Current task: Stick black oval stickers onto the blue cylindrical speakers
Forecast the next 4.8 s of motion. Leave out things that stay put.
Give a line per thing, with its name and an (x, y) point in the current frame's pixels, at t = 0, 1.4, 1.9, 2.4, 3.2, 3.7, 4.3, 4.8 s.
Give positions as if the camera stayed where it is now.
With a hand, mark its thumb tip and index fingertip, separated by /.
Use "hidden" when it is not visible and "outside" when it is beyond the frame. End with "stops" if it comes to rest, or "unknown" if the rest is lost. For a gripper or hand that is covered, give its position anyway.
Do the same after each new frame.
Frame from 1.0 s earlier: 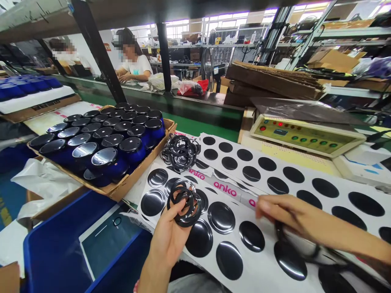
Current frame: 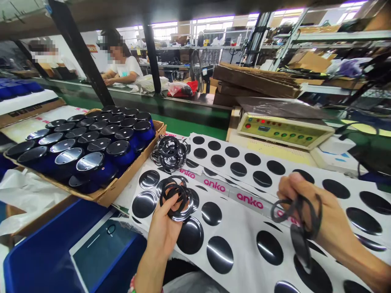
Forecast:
bunch of black sticker rings: (177, 199) (221, 262) (236, 198) (207, 157) (242, 273) (192, 183) (175, 152) (174, 151)
small bunch of black sticker rings: (298, 213) (273, 200) (250, 197) (226, 166) outside hidden hidden hidden
black oval sticker: (301, 247) (273, 233) (273, 235) (229, 188) outside outside (362, 271) (349, 268)
left hand: (177, 195)/(173, 184) (229, 247)/(231, 243) (275, 220)/(240, 175) (212, 156)/(201, 149) (269, 251)/(261, 241) unknown
right hand: (290, 173)/(294, 200) (276, 161)/(271, 188) (246, 167)/(253, 190) (295, 217)/(269, 172) outside unknown

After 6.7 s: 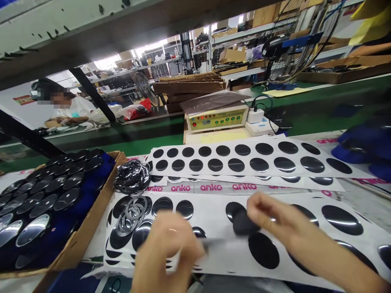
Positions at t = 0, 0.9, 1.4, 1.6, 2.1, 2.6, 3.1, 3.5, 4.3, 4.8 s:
black oval sticker: (246, 223) (229, 213) hidden hidden hidden hidden hidden hidden hidden hidden
loose cluster of thin black rings: (131, 215) (127, 215) (79, 200) (119, 187) (119, 181) hidden hidden hidden hidden hidden
handful of thin black sticker rims: hidden hidden hidden hidden hidden hidden hidden hidden (176, 265) (175, 220)
left hand: (200, 226)/(201, 225) (137, 219)/(126, 205) (102, 196)/(89, 194) (122, 175)/(129, 172) (127, 182)/(127, 169) (133, 183)/(130, 177) (191, 244)/(188, 231) (190, 249)/(187, 238) (162, 264)/(161, 266) (177, 223)/(182, 212)
right hand: (244, 207)/(250, 218) (227, 222)/(221, 209) (171, 211)/(171, 214) (153, 196)/(159, 199) (181, 221)/(173, 230) (196, 245)/(179, 240) (206, 225)/(189, 225) (207, 229)/(190, 229) stops

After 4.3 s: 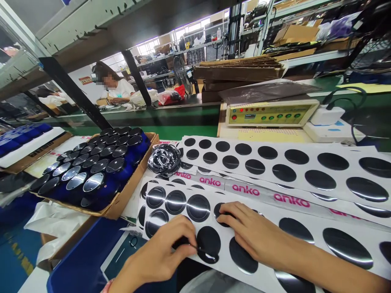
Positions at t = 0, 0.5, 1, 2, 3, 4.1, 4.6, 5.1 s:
handful of thin black sticker rims: (206, 254) (204, 210) (165, 193) (169, 180) hidden hidden hidden (192, 225)
left hand: (192, 247)/(192, 248) (206, 213)/(213, 205) (170, 193)/(172, 184) (149, 217)/(137, 197) (165, 241)/(129, 194) (164, 249)/(146, 194) (165, 244)/(137, 193) (147, 214)/(149, 196)
right hand: (239, 230)/(219, 224) (239, 232)/(217, 224) (241, 232)/(219, 225) (168, 183)/(167, 171) (154, 225)/(146, 217) (153, 217)/(150, 213) (152, 209)/(153, 213) (193, 230)/(182, 229)

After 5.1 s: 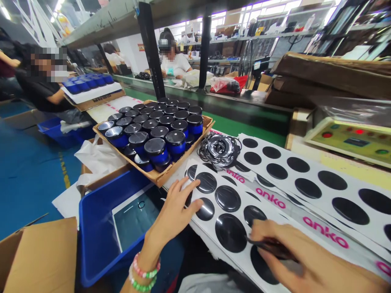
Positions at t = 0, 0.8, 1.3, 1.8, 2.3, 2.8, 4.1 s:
handful of thin black sticker rims: (269, 247) (254, 226) (233, 239) (234, 219) (234, 201) (276, 211) (245, 152)
left hand: (200, 201)/(199, 182) (220, 237)/(238, 237) (208, 208)/(213, 192) (210, 206)/(214, 191) (229, 222)/(213, 174) (218, 205)/(206, 165) (215, 195)/(202, 157)
right hand: (266, 251)/(252, 243) (244, 215)/(232, 207) (236, 228)/(217, 223) unknown

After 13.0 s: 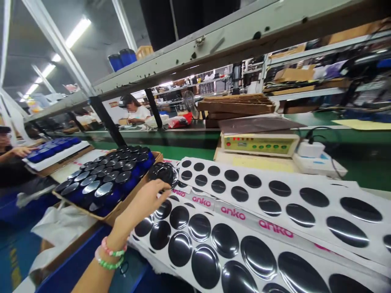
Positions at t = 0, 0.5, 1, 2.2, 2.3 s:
left hand: (175, 195)/(176, 191) (177, 245)/(178, 214) (183, 219)/(191, 201) outside outside

